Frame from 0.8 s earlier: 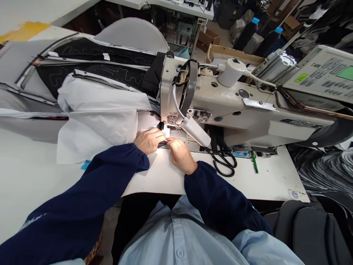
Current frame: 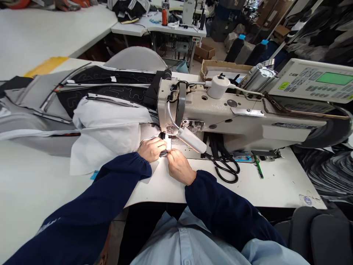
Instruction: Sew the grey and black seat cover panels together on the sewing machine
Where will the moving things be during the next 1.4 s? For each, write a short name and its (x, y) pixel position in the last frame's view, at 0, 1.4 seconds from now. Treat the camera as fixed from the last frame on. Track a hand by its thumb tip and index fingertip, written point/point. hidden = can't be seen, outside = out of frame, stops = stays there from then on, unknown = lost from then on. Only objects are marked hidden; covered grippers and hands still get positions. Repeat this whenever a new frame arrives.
grey and black seat cover with white lining: (91, 107) (76, 108)
left hand: (163, 146)/(166, 148) (160, 138)/(164, 136)
right hand: (170, 160)/(166, 160) (177, 171)/(169, 170)

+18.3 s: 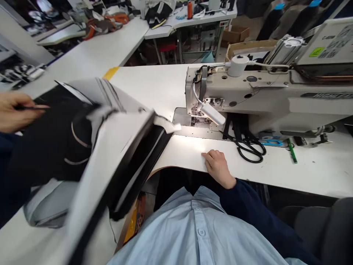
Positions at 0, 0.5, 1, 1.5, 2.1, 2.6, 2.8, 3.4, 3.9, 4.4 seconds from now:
grey and black seat cover with white lining: (96, 140) (67, 150) (87, 158) (94, 150) (111, 149) (116, 134) (118, 131) (129, 113) (130, 110) (133, 115)
right hand: (207, 159)/(201, 156) (170, 160)/(164, 155) (154, 153)/(150, 145) (157, 160)/(153, 156) (179, 151)/(178, 151) (174, 142)/(171, 143) (173, 142)/(172, 142) (177, 133)/(177, 136) (177, 132)/(178, 136) (191, 131)/(188, 134)

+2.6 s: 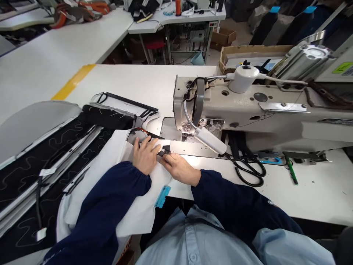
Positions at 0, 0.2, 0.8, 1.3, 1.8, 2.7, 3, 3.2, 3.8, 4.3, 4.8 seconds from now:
grey and black seat cover with white lining: (80, 162) (83, 157) (101, 130) (102, 126) (109, 131) (109, 134) (110, 132) (110, 132) (110, 133) (109, 133) (112, 132)
left hand: (155, 150)/(162, 147) (157, 147)/(162, 143) (168, 140)/(169, 141) (169, 141)/(173, 140) (181, 139)/(181, 142) (177, 143)/(180, 146) (177, 143)/(181, 146) (177, 138)/(184, 140) (177, 141)/(183, 144) (179, 139)/(183, 141) (177, 138)/(183, 141)
right hand: (163, 164)/(160, 163) (163, 163)/(161, 162) (167, 152)/(167, 154) (167, 151)/(168, 153) (183, 148)/(181, 152) (180, 155)/(178, 157) (181, 153)/(179, 155) (182, 151)/(179, 152) (184, 152)/(181, 154) (184, 148)/(181, 148) (185, 148)/(180, 148)

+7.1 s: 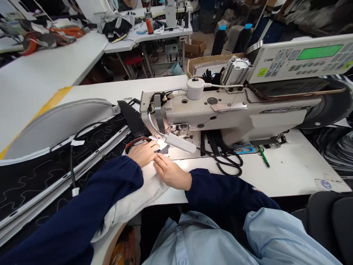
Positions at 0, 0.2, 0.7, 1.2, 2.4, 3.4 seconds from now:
grey and black seat cover with white lining: (83, 162) (85, 160) (88, 161) (89, 161) (90, 158) (92, 160)
left hand: (156, 150)/(159, 148) (155, 144)/(156, 149) (159, 147)/(163, 150) (162, 154)/(165, 154) (160, 151)/(157, 152) (159, 151)/(162, 150)
right hand: (158, 169)/(153, 162) (161, 163)/(158, 159) (162, 164)/(165, 167) (166, 167)/(166, 169) (162, 166)/(161, 164) (161, 171)/(161, 165)

